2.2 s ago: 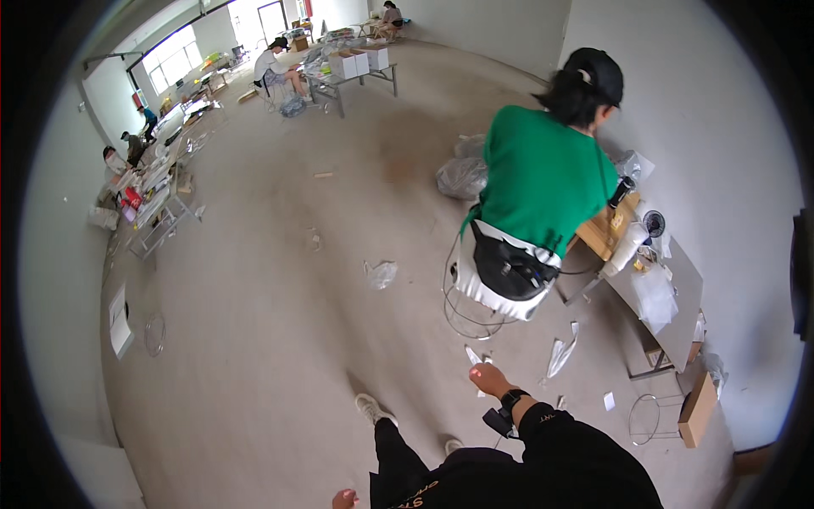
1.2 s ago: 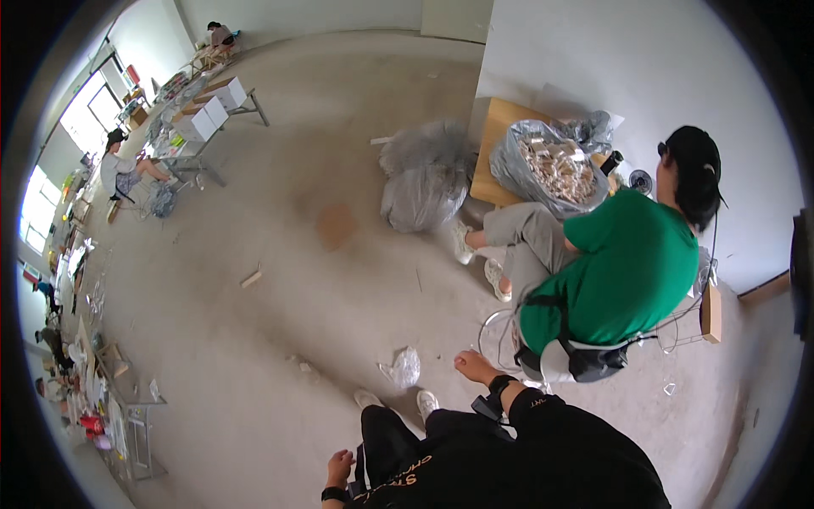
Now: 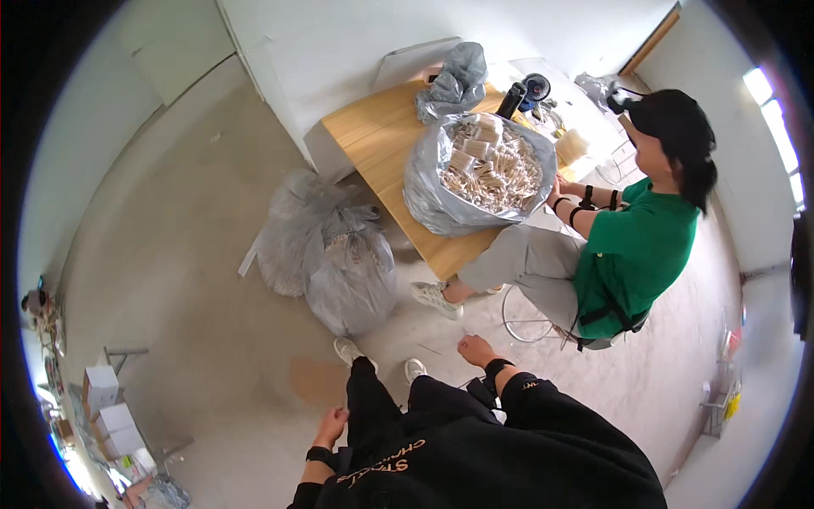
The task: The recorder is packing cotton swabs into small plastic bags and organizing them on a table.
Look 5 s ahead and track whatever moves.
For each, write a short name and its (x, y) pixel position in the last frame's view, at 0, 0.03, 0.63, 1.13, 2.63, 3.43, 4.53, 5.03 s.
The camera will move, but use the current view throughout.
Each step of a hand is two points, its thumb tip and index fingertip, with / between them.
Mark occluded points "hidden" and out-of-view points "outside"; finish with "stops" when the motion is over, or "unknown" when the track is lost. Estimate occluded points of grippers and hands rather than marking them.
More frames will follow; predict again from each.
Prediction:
gray plastic bag: (351, 280) (351, 280) (351, 280) (356, 280) (353, 286) (381, 357) (462, 501) (525, 480)
left hand: (348, 411)/(346, 407) (341, 407)/(340, 405) (321, 348)/(318, 346) (355, 321)/(353, 320) (342, 323)/(349, 323) (308, 349)/(313, 350) (551, 368)/(547, 364) (610, 366)/(606, 364)
right hand: (459, 345)/(461, 346) (458, 344)/(460, 345) (395, 308)/(397, 310) (366, 268)/(378, 257) (331, 317)/(340, 325) (352, 390)/(351, 395) outside outside

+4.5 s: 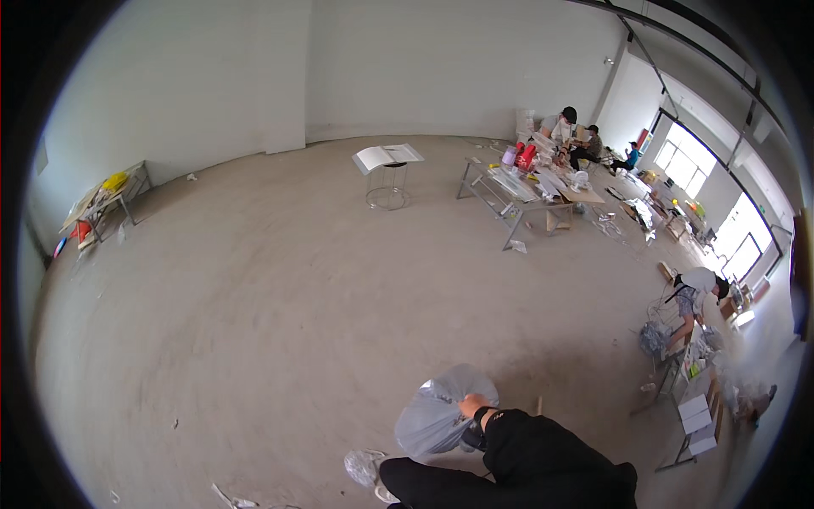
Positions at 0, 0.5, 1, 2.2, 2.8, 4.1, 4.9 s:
gray plastic bag: (441, 412) (333, 376) (192, 320) (105, 262) (84, 237) (54, 195) (54, 185)
left hand: outside (238, 500)/(244, 506) (155, 452)/(161, 458) (73, 334)/(75, 339) (70, 313)/(71, 318) (60, 224)/(58, 228) (60, 208)/(60, 208)
right hand: (459, 402)/(466, 403) (381, 346)/(386, 347) (234, 297)/(234, 296) (122, 243)/(122, 244) (99, 227)/(99, 225) (54, 182)/(54, 184) (57, 172)/(57, 173)

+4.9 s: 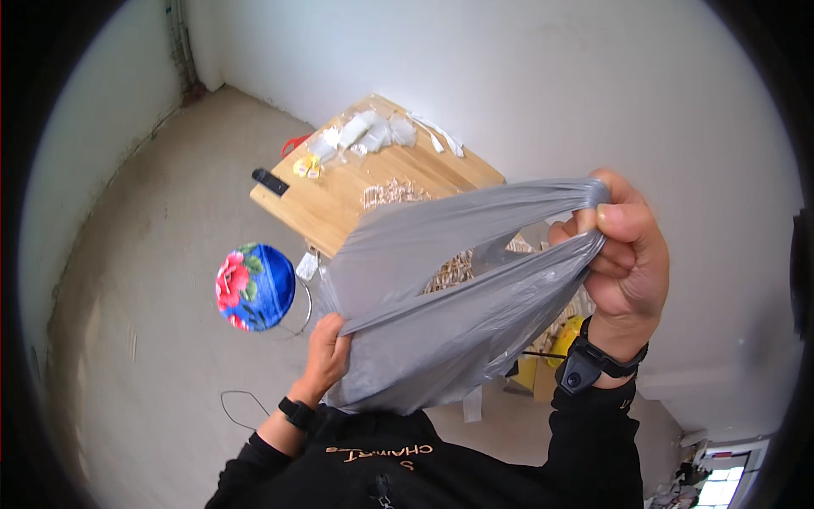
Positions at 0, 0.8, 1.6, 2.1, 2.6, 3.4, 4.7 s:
gray plastic bag: (432, 303) (426, 108) (418, 131) (408, 150) (401, 183) (367, 226) hidden
left hand: (353, 332)/(353, 324) (339, 107)/(347, 119) (369, 77)/(358, 85) (394, 75)/(387, 89) (419, 137)/(407, 147) (305, 157)/(300, 174) unknown
right hand: (608, 199)/(601, 220) (494, 51)/(491, 56) (460, 95)/(453, 98) (437, 203)/(417, 219) (423, 227)/(402, 237) (424, 255)/(409, 268) unknown

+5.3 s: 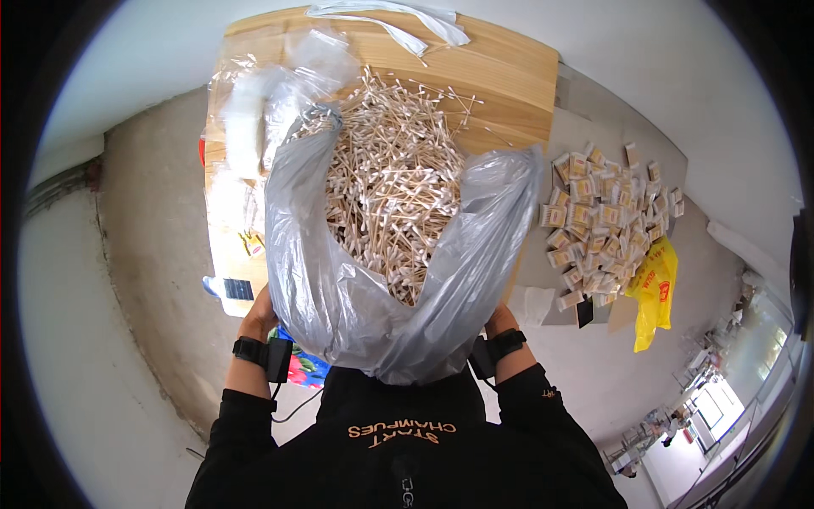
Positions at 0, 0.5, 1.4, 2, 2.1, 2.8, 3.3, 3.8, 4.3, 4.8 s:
gray plastic bag: (388, 299) (384, 283) (394, 294) (391, 288) (393, 281) (399, 289) (383, 289) (394, 283) (390, 292) (390, 306)
left hand: (285, 274)/(299, 272) (254, 224)/(283, 219) (268, 262)/(286, 259) (273, 185)/(269, 189) (276, 188)/(281, 199) (275, 229)/(301, 228) (258, 174)/(241, 178) (260, 198)/(270, 199) (295, 202)/(308, 211) (291, 219)/(308, 230)

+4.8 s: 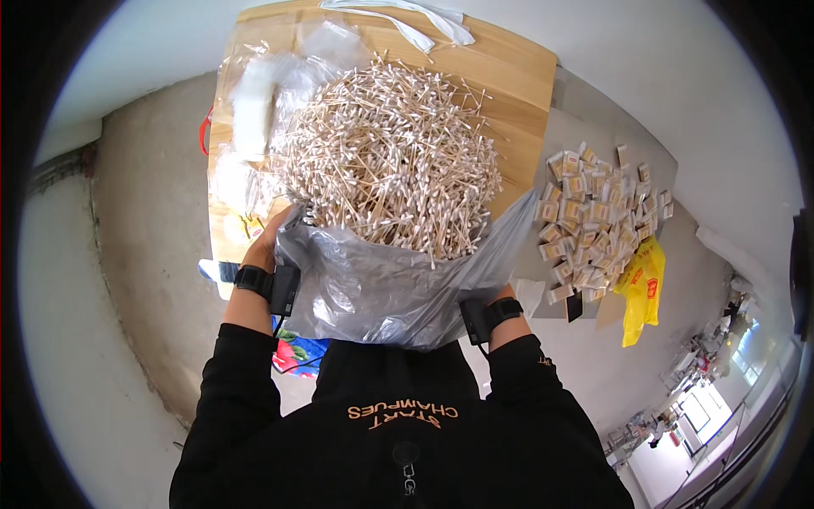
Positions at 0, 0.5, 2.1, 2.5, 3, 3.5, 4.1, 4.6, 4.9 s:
gray plastic bag: (388, 290) (391, 295) (404, 310) (397, 311) (387, 318) (386, 312) (387, 310) (389, 297) (388, 315)
bunch of cotton swabs: hidden hidden (381, 270) (384, 265) (380, 274) (375, 270) (377, 265) (359, 263) (359, 263)
left hand: (294, 201)/(309, 213) (309, 209)/(330, 218) (310, 273)/(318, 260) (313, 288)/(291, 235) (319, 290)/(305, 252) (314, 292)/(315, 246) (314, 284)/(311, 256) (372, 312)/(370, 302) (331, 330)/(307, 303)
right hand: (457, 254)/(455, 248) (437, 254)/(436, 249) (450, 283)/(450, 266) (442, 288)/(446, 266) (429, 290)/(435, 263) (439, 305)/(449, 273) (446, 295)/(446, 265) (384, 295)/(363, 278) (448, 323)/(457, 305)

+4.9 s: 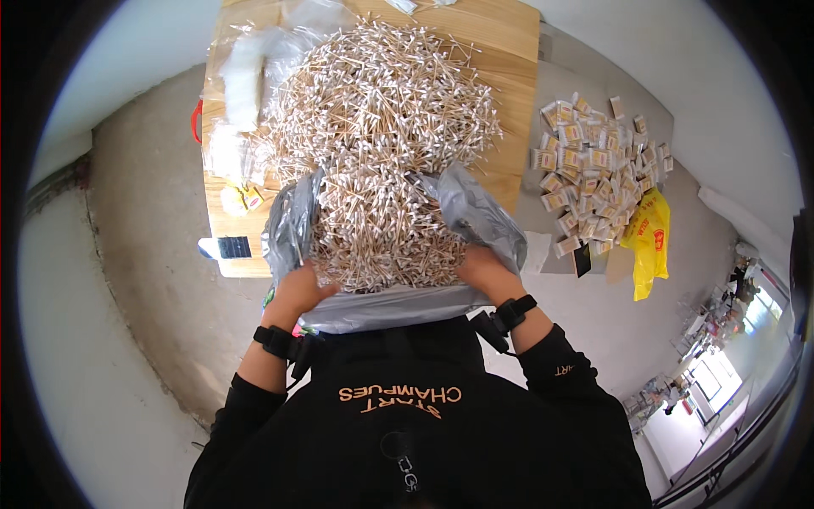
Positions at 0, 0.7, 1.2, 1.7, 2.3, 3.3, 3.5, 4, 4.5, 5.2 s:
gray plastic bag: (392, 261) (390, 246) (390, 246) (390, 246) (390, 246) (390, 246) (390, 246) (387, 224) (395, 248) (389, 275)
bunch of cotton swabs: (384, 232) (380, 208) (382, 200) (382, 188) (386, 111) (399, 71) (386, 80) stops
left hand: (335, 289)/(309, 265) (375, 251)/(313, 228) (386, 242)/(326, 223) (388, 247)/(341, 201) (364, 107)/(324, 100) (343, 53)/(320, 45) (314, 73)/(297, 63) (298, 213)/(265, 186) (291, 229)/(296, 226) (245, 260)/(256, 250)
right hand: (456, 272)/(463, 254) (417, 233)/(453, 214) (410, 230)/(424, 216) (419, 229)/(425, 208) (425, 112)/(415, 118) (477, 56)/(465, 66) (483, 61)/(474, 71) (476, 172)/(498, 163) (483, 214)/(482, 198) (508, 256)/(501, 238)

